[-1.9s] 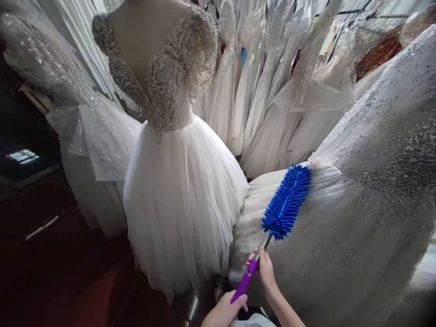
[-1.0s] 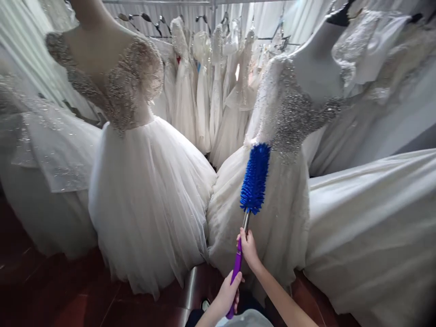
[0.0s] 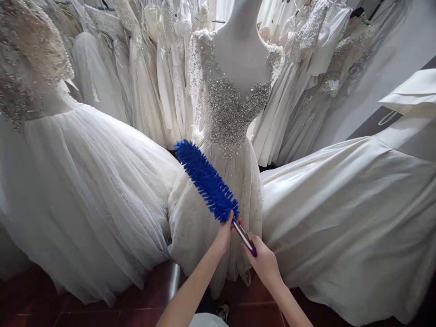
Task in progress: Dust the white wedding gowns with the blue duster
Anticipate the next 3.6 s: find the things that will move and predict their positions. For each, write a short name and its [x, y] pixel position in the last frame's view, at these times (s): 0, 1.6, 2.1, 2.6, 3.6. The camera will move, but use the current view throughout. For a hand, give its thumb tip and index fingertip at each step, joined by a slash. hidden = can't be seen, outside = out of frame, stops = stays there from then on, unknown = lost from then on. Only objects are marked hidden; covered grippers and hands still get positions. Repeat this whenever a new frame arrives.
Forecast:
blue duster with purple handle: [223, 208] [235, 215] [224, 245] [247, 207] [274, 209]
right hand: [244, 245]/[243, 234] [275, 242]/[269, 240] [268, 247]/[263, 242] [290, 228]/[282, 227] [312, 222]/[312, 224]

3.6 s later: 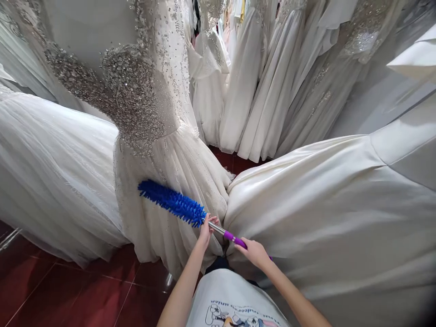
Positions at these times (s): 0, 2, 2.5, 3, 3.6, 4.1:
blue duster with purple handle: [198, 217] [201, 160] [225, 196] [275, 203] [249, 206] [280, 244]
left hand: [208, 212]/[212, 213] [212, 184]/[215, 186] [232, 213]/[227, 218] [274, 218]/[274, 232] [255, 228]/[257, 239] [295, 274]/[299, 289]

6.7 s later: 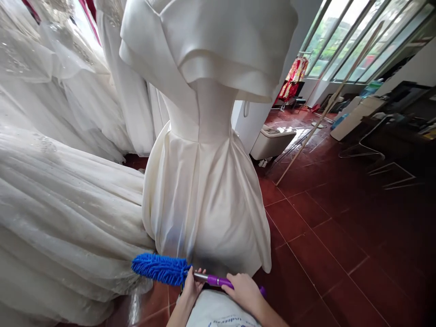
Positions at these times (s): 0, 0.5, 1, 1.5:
blue duster with purple handle: [184, 273] [234, 216] [227, 229] [219, 244]
left hand: [196, 264]/[197, 266] [257, 224]/[255, 224] unknown
right hand: [225, 284]/[229, 285] [282, 254]/[278, 252] unknown

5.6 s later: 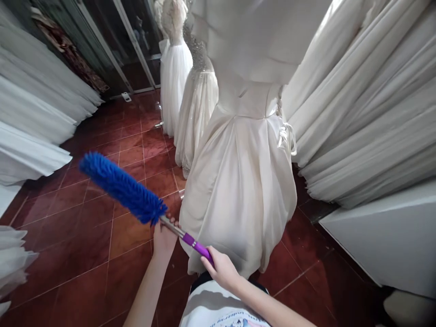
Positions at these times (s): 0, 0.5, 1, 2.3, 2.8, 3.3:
blue duster with purple handle: [153, 211] [213, 205] [176, 250] [205, 262] [230, 221] [246, 292]
left hand: [164, 217]/[170, 217] [214, 208]/[219, 214] [182, 250]/[181, 251] [212, 266]/[215, 274] [241, 225]/[240, 230] unknown
right hand: [205, 258]/[205, 254] [236, 259]/[236, 258] [204, 276]/[207, 274] [264, 298]/[261, 288] [283, 262]/[277, 268] [302, 290]/[299, 285]

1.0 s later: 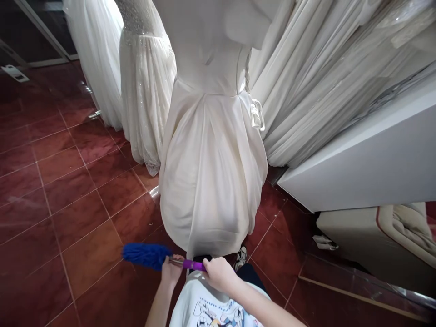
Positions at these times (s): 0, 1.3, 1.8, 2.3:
blue duster with purple handle: [166, 259] [202, 256] [217, 209] [245, 267]
left hand: [172, 254]/[173, 256] [208, 255]/[213, 261] [227, 209]/[227, 214] unknown
right hand: [204, 271]/[206, 267] [259, 264]/[254, 256] [267, 229]/[263, 234] [283, 244]/[280, 241]

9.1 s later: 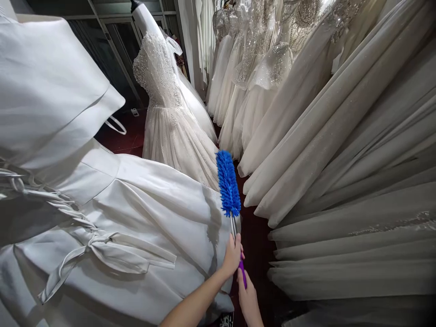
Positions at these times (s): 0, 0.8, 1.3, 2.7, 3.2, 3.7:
blue duster with purple handle: [232, 210] [215, 228] [156, 215] outside outside outside
left hand: [237, 235]/[238, 240] [218, 255]/[219, 262] [149, 285]/[155, 282] outside outside unknown

